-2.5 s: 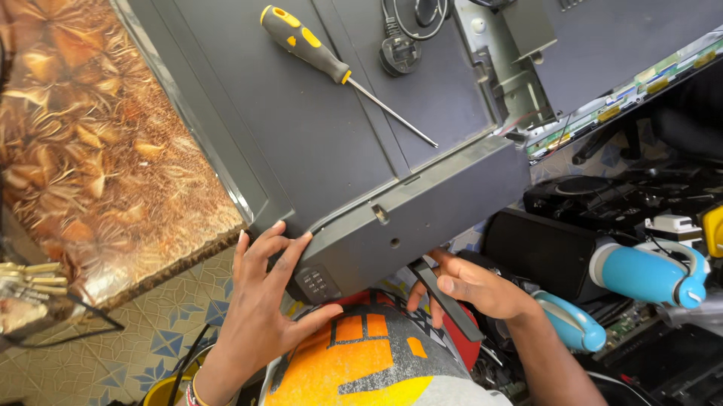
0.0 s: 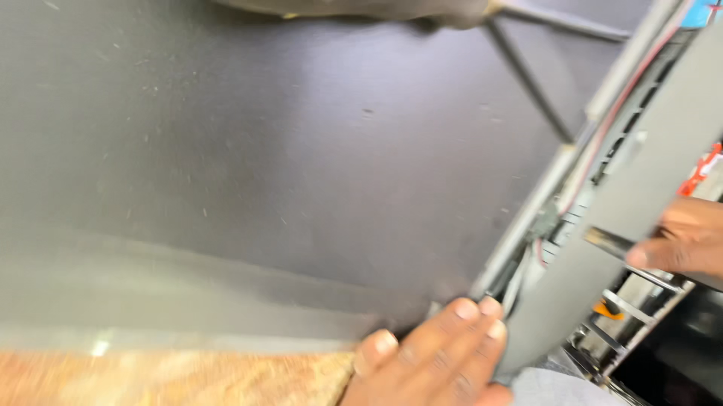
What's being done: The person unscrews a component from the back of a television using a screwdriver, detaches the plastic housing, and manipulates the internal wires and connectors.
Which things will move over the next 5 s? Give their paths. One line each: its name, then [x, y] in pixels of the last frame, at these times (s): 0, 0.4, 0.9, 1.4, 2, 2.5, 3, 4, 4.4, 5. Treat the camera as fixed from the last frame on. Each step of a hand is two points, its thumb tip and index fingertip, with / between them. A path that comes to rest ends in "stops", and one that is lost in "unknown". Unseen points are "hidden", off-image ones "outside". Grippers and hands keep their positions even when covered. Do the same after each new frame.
dark grey plastic TV speaker housing with stand leg: [633, 214] [553, 155] [534, 148] [531, 157] [531, 154] [557, 165] [576, 170] [573, 164] [558, 155] [550, 150]
left hand: outside/[501, 331] [509, 358]/[472, 304] [510, 312]/[497, 312] [541, 308]/[529, 322] [561, 304]/[582, 326] [571, 302]/[604, 328] [558, 314]/[593, 322] [541, 311]/[558, 306] [528, 318]/[571, 338] [494, 334]/[518, 326]
right hand: [630, 249]/[580, 240] [555, 235]/[525, 201] [575, 266]/[562, 214] [586, 257]/[560, 221] [563, 256]/[561, 216] outside outside outside outside/[700, 59] outside/[716, 62]

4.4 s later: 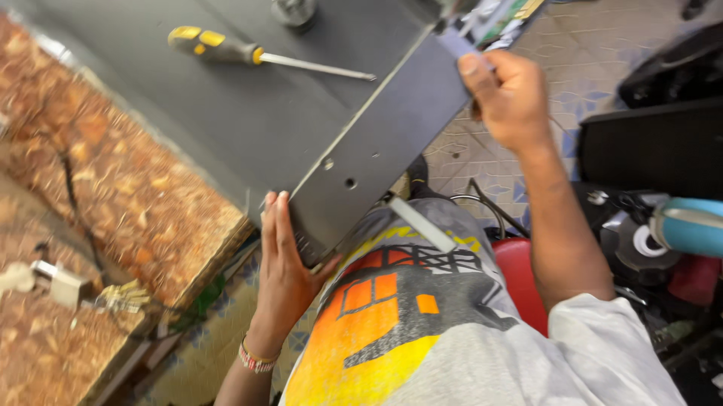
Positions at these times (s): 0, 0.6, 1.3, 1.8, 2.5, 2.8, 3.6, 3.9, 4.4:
dark grey plastic TV speaker housing with stand leg: [378, 149] [378, 146] [381, 146] [380, 147] [379, 144] [386, 141] [392, 144] [393, 140] [381, 145]
left hand: [338, 256]/[280, 208] [321, 266]/[278, 210] [325, 266]/[279, 214] [322, 266]/[278, 211] [296, 288]/[257, 260] [307, 283]/[312, 252] [299, 279]/[311, 253] stops
right hand: [468, 63]/[477, 99] [467, 60]/[487, 101] [460, 62]/[493, 106] [460, 60]/[495, 105] [480, 124]/[481, 130] [392, 248]/[403, 201] [408, 210]/[390, 210] [411, 207]/[402, 215] [378, 207]/[391, 212]

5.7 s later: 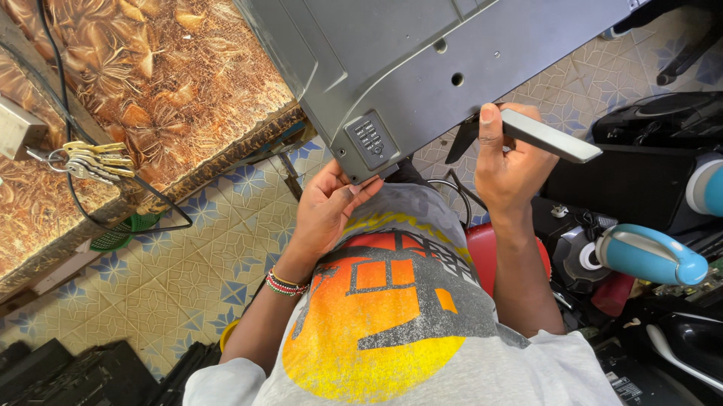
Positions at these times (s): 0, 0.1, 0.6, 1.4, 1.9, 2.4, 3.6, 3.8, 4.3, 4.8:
dark grey plastic TV speaker housing with stand leg: [488, 59] [488, 59] [473, 60] [479, 53] [479, 44] [482, 46] [480, 48] [475, 53] [484, 24] [466, 27]
left hand: [359, 195]/[367, 163] [358, 195]/[366, 162] [353, 187]/[372, 167] [349, 195]/[364, 156] [345, 190]/[362, 151] [349, 185]/[365, 151] [350, 176]/[364, 147] [353, 174]/[361, 147] [350, 182]/[364, 151] [468, 204]/[504, 164]
right hand: [494, 113]/[492, 129] [493, 114]/[493, 128] [581, 201]/[530, 106] [420, 177]/[346, 121] [417, 168]/[353, 113] [416, 168]/[359, 120] [420, 166]/[348, 130] [419, 164]/[337, 115] [393, 144]/[306, 88] [369, 142]/[327, 100]

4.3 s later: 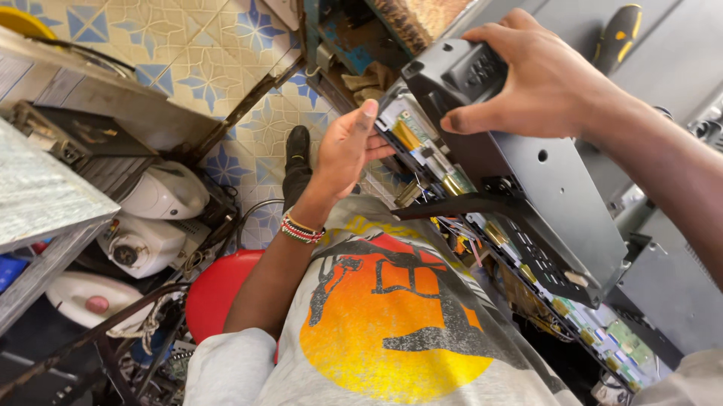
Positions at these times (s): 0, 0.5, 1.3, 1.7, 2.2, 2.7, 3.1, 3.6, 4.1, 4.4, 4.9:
dark grey plastic TV speaker housing with stand leg: [531, 186] [555, 169] [672, 126] [679, 94] [582, 103] [604, 82] [619, 80] [629, 78] [627, 82] [623, 82] [618, 85]
left hand: [371, 113]/[398, 123] [425, 212]/[441, 241] [575, 163]/[545, 203] [667, 118]/[627, 161] outside/[611, 54] outside outside outside outside/[515, 2] [538, 0]/[509, 3] [544, 2]/[530, 11]
right hand: [447, 132]/[465, 41] [465, 98]/[471, 58] unknown

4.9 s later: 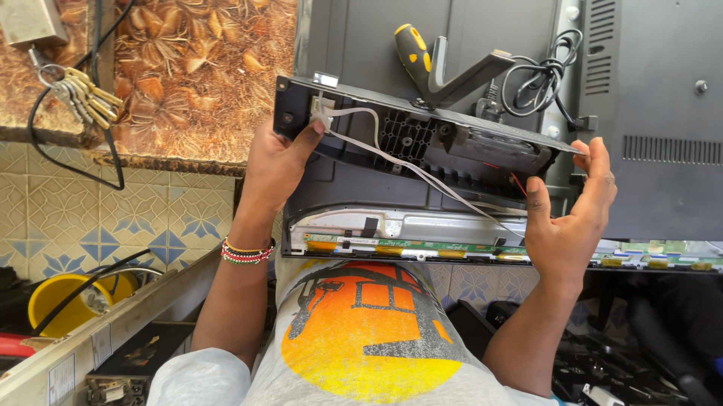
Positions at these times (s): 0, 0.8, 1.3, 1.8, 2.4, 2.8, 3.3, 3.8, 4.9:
dark grey plastic TV speaker housing with stand leg: [424, 141] [426, 138] [425, 140] [434, 136] [453, 133] [435, 143] [440, 151] [455, 138] [449, 145]
left hand: [324, 127]/[326, 127] [335, 124]/[325, 141] [334, 123]/[319, 146] [322, 110]/[311, 138] [342, 101]/[361, 82] [309, 182]/[333, 119] [323, 162]/[335, 122] [346, 107]/[366, 54] [330, 108]/[356, 76]
right hand: [535, 185]/[600, 149] [540, 193]/[552, 171] [541, 193]/[552, 172] [560, 169]/[593, 158] [601, 125]/[585, 147] [584, 166]/[603, 168] [610, 169]/[611, 160] [549, 153]/[587, 123] [380, 105]/[367, 66]

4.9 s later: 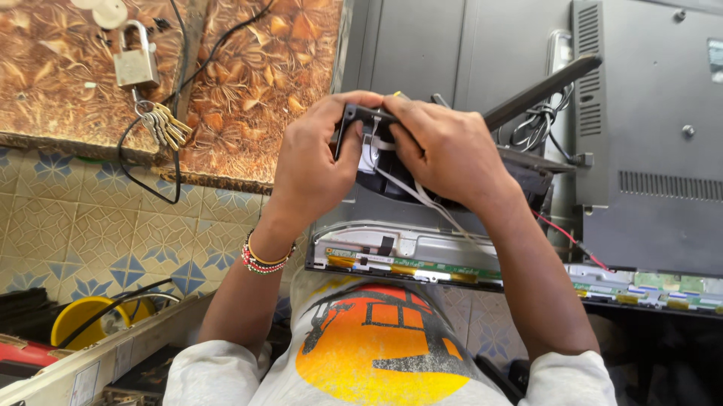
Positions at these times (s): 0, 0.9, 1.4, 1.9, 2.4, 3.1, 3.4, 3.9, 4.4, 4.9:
dark grey plastic TV speaker housing with stand leg: [452, 164] [455, 179] [452, 179] [450, 179] [454, 179] [450, 183] [449, 179] [450, 176] [455, 171] [451, 166]
left hand: [359, 131]/[380, 109] [358, 137]/[372, 120] [355, 140]/[368, 123] [354, 142]/[365, 125] [353, 147]/[365, 126] [353, 145]/[365, 123] [349, 143]/[365, 125] [347, 145]/[366, 126] [342, 148]/[359, 121] [341, 149]/[362, 120]
right hand: [397, 134]/[387, 105] [381, 148]/[375, 126] [380, 148]/[371, 127] [382, 149]/[368, 128] [383, 151]/[371, 129] [380, 151]/[365, 128] [385, 151]/[365, 127] [385, 149]/[365, 129] stops

